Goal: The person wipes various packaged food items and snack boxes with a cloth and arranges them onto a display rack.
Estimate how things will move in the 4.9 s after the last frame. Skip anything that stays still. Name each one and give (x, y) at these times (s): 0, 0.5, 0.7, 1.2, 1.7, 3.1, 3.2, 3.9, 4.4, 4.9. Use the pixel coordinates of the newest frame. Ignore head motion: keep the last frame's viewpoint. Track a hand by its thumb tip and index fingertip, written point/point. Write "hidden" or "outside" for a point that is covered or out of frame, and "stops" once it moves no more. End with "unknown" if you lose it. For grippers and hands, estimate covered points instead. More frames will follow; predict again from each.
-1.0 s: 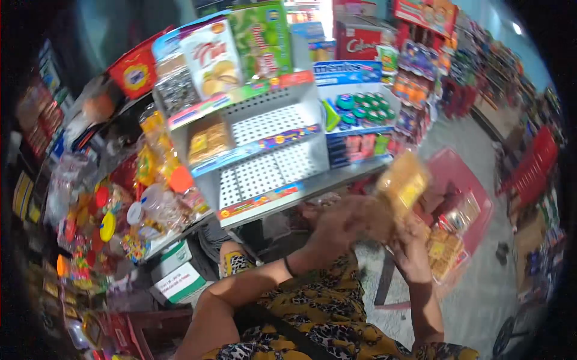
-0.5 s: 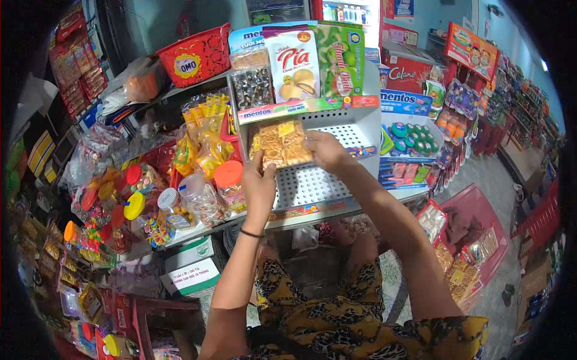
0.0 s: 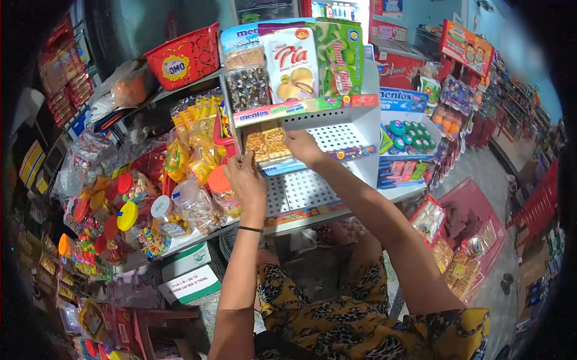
clear pack of golden brittle with yellow label: (267, 144) (284, 147) (284, 147) hidden hidden hidden hidden hidden hidden hidden
clear pack of golden brittle with yellow label: (442, 255) (442, 255) (442, 255) (437, 264) (442, 266) (272, 146) (268, 145) (266, 144) (264, 138) (264, 138)
left hand: (252, 164)/(251, 152) (345, 204)/(357, 196) (402, 255)/(409, 247) (427, 266)/(425, 265) (436, 272)/(435, 263) (265, 166)/(264, 158) (261, 164)/(258, 154) (254, 156)/(247, 149) (304, 186)/(304, 176) (410, 264)/(411, 257)
right hand: (284, 139)/(284, 143) (408, 211)/(409, 204) (446, 241)/(448, 241) (444, 253)/(446, 251) (453, 254)/(454, 248) (301, 159)/(292, 145) (294, 149)/(287, 143) (288, 146)/(290, 137) (387, 206)/(385, 197) (443, 247)/(444, 244)

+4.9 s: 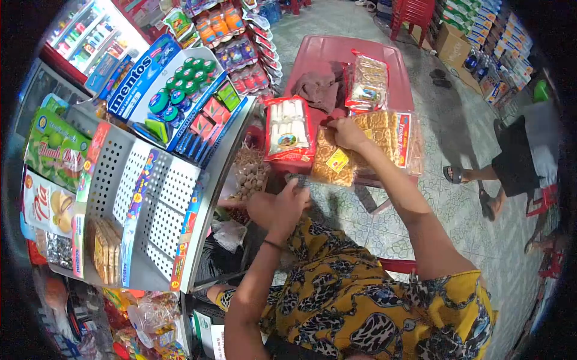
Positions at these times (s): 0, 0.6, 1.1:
clear pack of golden brittle with yellow label: (334, 157) (327, 185) (250, 201)
clear pack of golden brittle with yellow label: (377, 135) (377, 137) (341, 161)
left hand: (305, 191)/(301, 181) (308, 195)/(314, 194) (239, 242)/(244, 221)
right hand: (328, 132)/(327, 126) (338, 133)/(329, 127) (366, 205)/(334, 213)

